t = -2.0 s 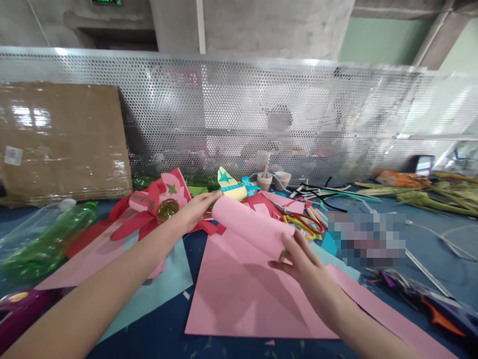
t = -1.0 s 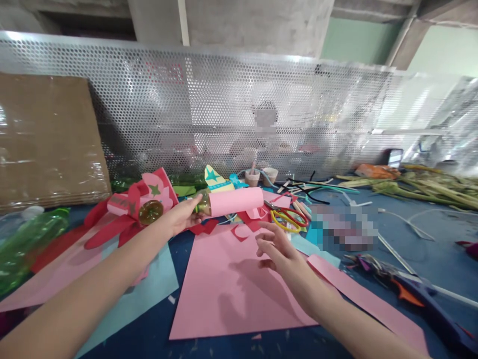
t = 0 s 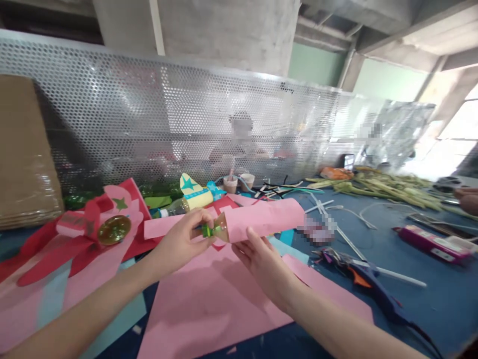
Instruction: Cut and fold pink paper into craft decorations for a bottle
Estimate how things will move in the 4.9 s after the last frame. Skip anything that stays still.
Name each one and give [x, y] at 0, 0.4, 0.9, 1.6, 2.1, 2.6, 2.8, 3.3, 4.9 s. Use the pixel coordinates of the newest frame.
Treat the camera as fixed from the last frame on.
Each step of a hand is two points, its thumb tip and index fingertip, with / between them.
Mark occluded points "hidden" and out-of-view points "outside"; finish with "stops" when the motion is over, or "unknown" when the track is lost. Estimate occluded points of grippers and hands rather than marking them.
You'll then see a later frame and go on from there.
green bottle wrapped in pink paper: [258, 219] [248, 220] [214, 244] [196, 238] [218, 213] [232, 199] [233, 205] stops
wide pink paper strip: [163, 227] [163, 227] [163, 227] [163, 227] [163, 227] [163, 227] [163, 227] [168, 226] [233, 272]
left hand: [216, 236]/[211, 230] [220, 231]/[219, 210] [220, 227]/[222, 215] [202, 207]/[211, 216] [227, 208]/[224, 201] [218, 204]/[219, 194] [182, 220]/[181, 213] [167, 217]/[177, 212] [230, 269]/[227, 266]
right hand: [247, 225]/[239, 224] [232, 241]/[234, 228] [215, 268]/[216, 240] [214, 287]/[210, 247] [209, 309]/[199, 291] [211, 321]/[197, 304] [209, 326]/[195, 312] [222, 289]/[214, 273] unknown

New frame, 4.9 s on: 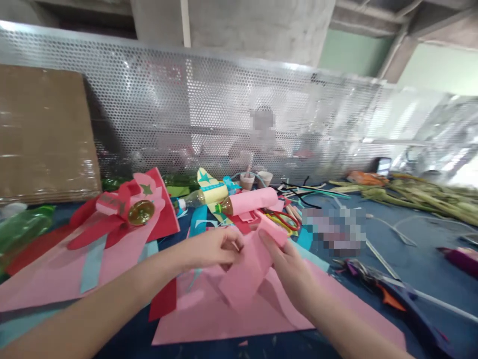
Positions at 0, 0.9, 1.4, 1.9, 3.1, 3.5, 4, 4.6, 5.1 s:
wide pink paper strip: [250, 265] [259, 261] [248, 261] [236, 272] [264, 222] [261, 225] [264, 219] stops
left hand: [246, 262]/[243, 258] [252, 234]/[247, 232] [249, 243]/[248, 238] [233, 225]/[233, 224] [205, 236]/[205, 238] [203, 227]/[205, 226] [232, 231]/[228, 226] [226, 218]/[223, 220] [226, 223]/[223, 221]

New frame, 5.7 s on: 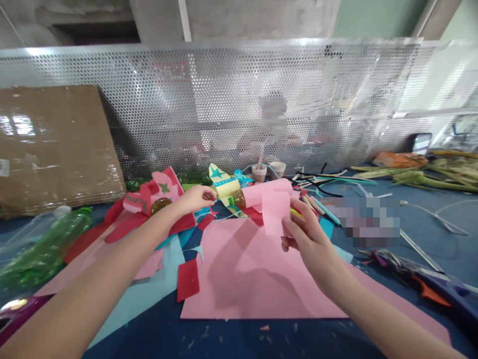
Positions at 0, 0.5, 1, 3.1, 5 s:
wide pink paper strip: [276, 212] [238, 210] [214, 209] hidden hidden
large pink paper sheet: [252, 271] [252, 271] [252, 271] [223, 273] [205, 231]
narrow pink paper strip: [400, 302] [400, 302] [400, 302] [400, 302] [375, 274]
left hand: [220, 200]/[221, 196] [214, 198]/[214, 193] [203, 181]/[208, 183] [233, 210]/[236, 212] [205, 187]/[202, 190]
right hand: [284, 215]/[285, 202] [261, 246]/[244, 233] [216, 200]/[218, 195] [263, 292]/[235, 293] [312, 223]/[311, 218]

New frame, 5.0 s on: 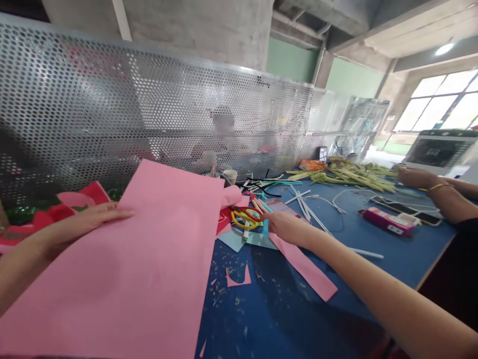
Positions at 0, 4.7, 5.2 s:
large pink paper sheet: [142, 264] hidden [190, 253]
narrow pink paper strip: [302, 263] [247, 206] [247, 206]
right hand: [260, 228]/[259, 223] [321, 251]/[328, 241] [328, 247]/[335, 232]

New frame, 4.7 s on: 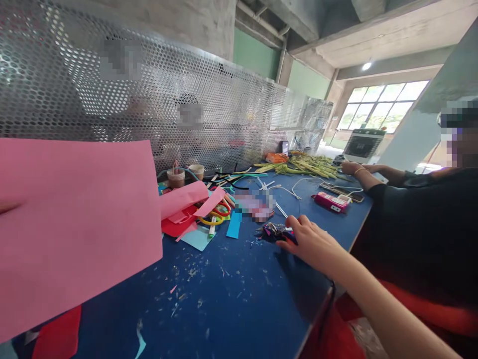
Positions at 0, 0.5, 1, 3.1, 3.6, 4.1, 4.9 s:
large pink paper sheet: hidden [141, 268] [144, 293] [171, 256] [176, 277] [173, 257] [168, 266]
right hand: [280, 239]/[286, 229] [286, 235]/[291, 220] [224, 277]/[198, 280] [221, 262]/[216, 253] [233, 290]/[228, 289] [220, 254]/[233, 262] [218, 269]/[233, 270]

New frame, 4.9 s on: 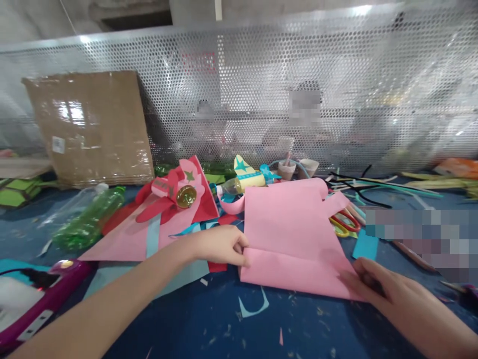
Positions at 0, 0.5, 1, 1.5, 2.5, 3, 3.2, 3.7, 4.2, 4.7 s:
large pink paper sheet: [288, 239] [289, 234] [288, 233] [288, 233] [287, 229] stops
left hand: [248, 267]/[235, 261] [256, 266]/[236, 251] [256, 261]/[242, 253] [253, 259]/[252, 247] [295, 306]/[315, 280] [304, 347]/[322, 290] [300, 345]/[318, 290] [311, 351]/[327, 290] [312, 352]/[325, 287] [308, 347]/[324, 287]
right hand: [339, 274]/[359, 288] [341, 269]/[360, 284] [343, 266]/[356, 271] [344, 268]/[353, 273] [344, 268]/[343, 271] [345, 267]/[345, 269] [349, 267]/[347, 270] [348, 268]/[348, 274] [333, 314]/[311, 289] [339, 305]/[325, 296]

